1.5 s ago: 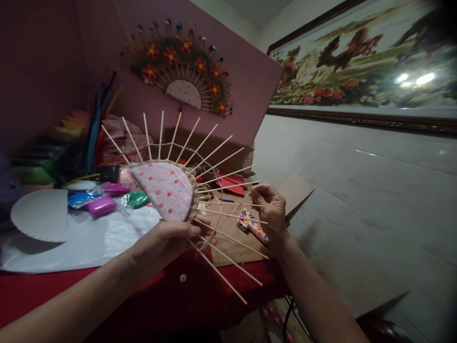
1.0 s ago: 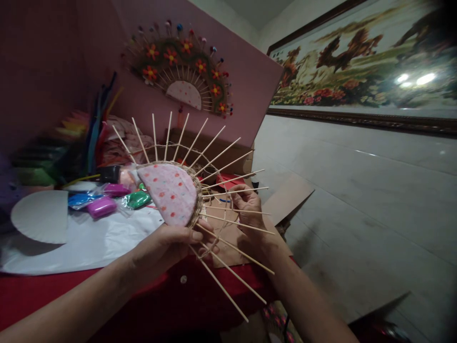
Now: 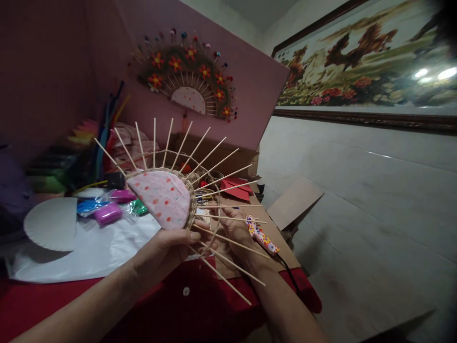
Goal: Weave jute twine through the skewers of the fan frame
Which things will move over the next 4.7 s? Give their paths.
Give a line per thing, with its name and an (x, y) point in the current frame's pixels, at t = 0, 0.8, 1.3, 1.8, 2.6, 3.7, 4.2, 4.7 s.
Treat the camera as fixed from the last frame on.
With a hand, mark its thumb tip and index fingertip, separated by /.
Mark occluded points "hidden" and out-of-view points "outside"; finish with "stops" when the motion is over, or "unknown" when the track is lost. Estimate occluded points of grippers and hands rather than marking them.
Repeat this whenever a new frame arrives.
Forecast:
skewer fan frame with pink dotted base: (176, 195) (163, 187) (155, 186) (154, 186) (162, 183) (162, 182) (164, 182) (166, 182)
floral hot glue gun: (261, 235) (261, 235) (261, 235) (261, 235) (261, 235) (260, 224) (330, 200) (272, 219)
jute twine strand: (217, 219) (212, 218) (205, 221) (211, 222) (212, 233) (212, 218) (213, 217) (216, 217)
left hand: (201, 237)/(211, 228) (194, 222)/(201, 215) (191, 215)/(199, 212) (202, 218)/(213, 225) (181, 206)/(182, 199) (178, 205)/(183, 192) (183, 205)/(188, 199) (187, 209)/(189, 203)
right hand: (219, 208)/(215, 206) (233, 206)/(231, 200) (202, 256)/(205, 241) (204, 229)/(191, 235) (256, 240)/(250, 244) (262, 232)/(261, 223) (309, 211)/(290, 219) (268, 250)/(258, 254)

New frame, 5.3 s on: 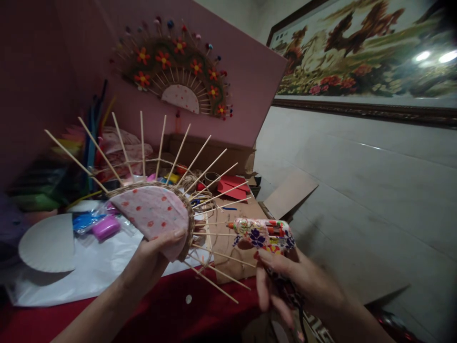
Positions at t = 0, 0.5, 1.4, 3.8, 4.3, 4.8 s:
floral hot glue gun: (263, 238) (258, 236) (247, 254) (245, 267) (245, 264) (249, 265)
right hand: (257, 248)/(248, 275) (249, 252)/(247, 261) (243, 265)/(240, 258) (265, 272)/(245, 252) (266, 269)/(245, 250) (270, 270)/(248, 250)

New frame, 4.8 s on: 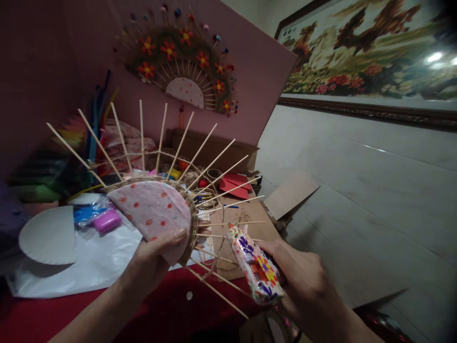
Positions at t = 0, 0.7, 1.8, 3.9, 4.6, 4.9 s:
floral hot glue gun: (256, 265) (251, 265) (248, 266) (301, 244) (248, 229) (248, 230)
right hand: (274, 270)/(253, 249) (274, 271)/(251, 252) (270, 270)/(246, 251) (284, 242)/(291, 233) (251, 234)/(250, 221) (255, 234)/(247, 209)

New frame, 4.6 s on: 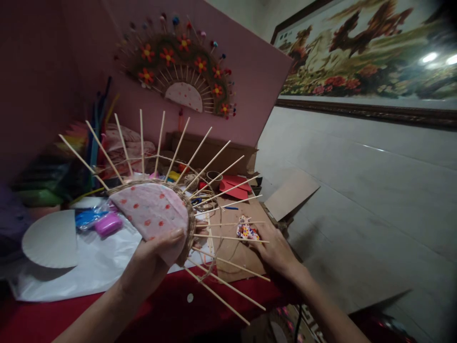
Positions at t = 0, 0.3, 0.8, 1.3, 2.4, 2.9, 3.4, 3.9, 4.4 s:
skewer fan frame with pink dotted base: (166, 205) (170, 206) (176, 211) stops
jute twine strand: (221, 233) (222, 237) (233, 235) (230, 234) (227, 233) (226, 233) (226, 233) (224, 230) (229, 230)
left hand: (185, 231)/(186, 229) (184, 233)/(186, 220) (183, 233)/(193, 218) (184, 233)/(194, 217) (186, 236)/(195, 219) (187, 235)/(195, 213) (186, 236)/(194, 216) (186, 235)/(193, 228) (184, 234)/(192, 225)
right hand: (251, 235)/(250, 222) (254, 235)/(246, 210) (241, 220)/(241, 223) (234, 223)/(236, 221) (230, 225)/(234, 223) (227, 223)/(230, 225) (227, 222)/(221, 223) (241, 218)/(228, 211) (244, 209)/(243, 219)

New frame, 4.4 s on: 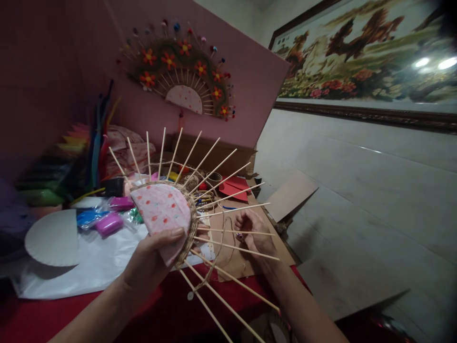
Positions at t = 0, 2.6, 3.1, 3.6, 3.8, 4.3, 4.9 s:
skewer fan frame with pink dotted base: (180, 211) (188, 217) (192, 220) (194, 219) stops
jute twine strand: (228, 229) (226, 239) (229, 243) (231, 241) (232, 243) stops
left hand: (185, 231)/(193, 223) (187, 237)/(197, 232) (187, 240)/(200, 236) (187, 243)/(201, 238) (188, 244)/(202, 238) (187, 246)/(202, 238) (187, 246)/(201, 241)

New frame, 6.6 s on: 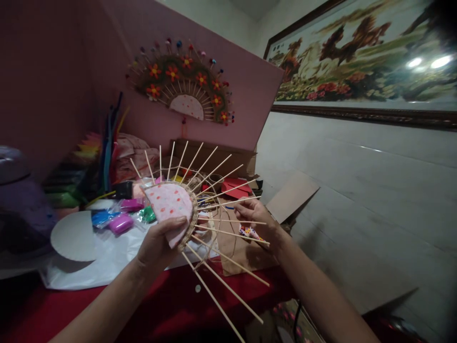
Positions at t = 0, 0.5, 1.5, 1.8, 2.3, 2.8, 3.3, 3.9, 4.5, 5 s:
jute twine strand: (225, 221) (221, 230) (230, 234) (229, 230) (229, 225) (225, 227) (225, 230) (220, 231) (224, 228) (227, 227)
right hand: (236, 207)/(236, 209) (229, 230)/(224, 234) (262, 255)/(263, 255) (247, 218)/(248, 221) (269, 199)/(270, 203) (248, 226)/(247, 236) (231, 242)/(230, 232) (225, 243)/(228, 248) (282, 236)/(285, 241) (275, 223)/(277, 226)

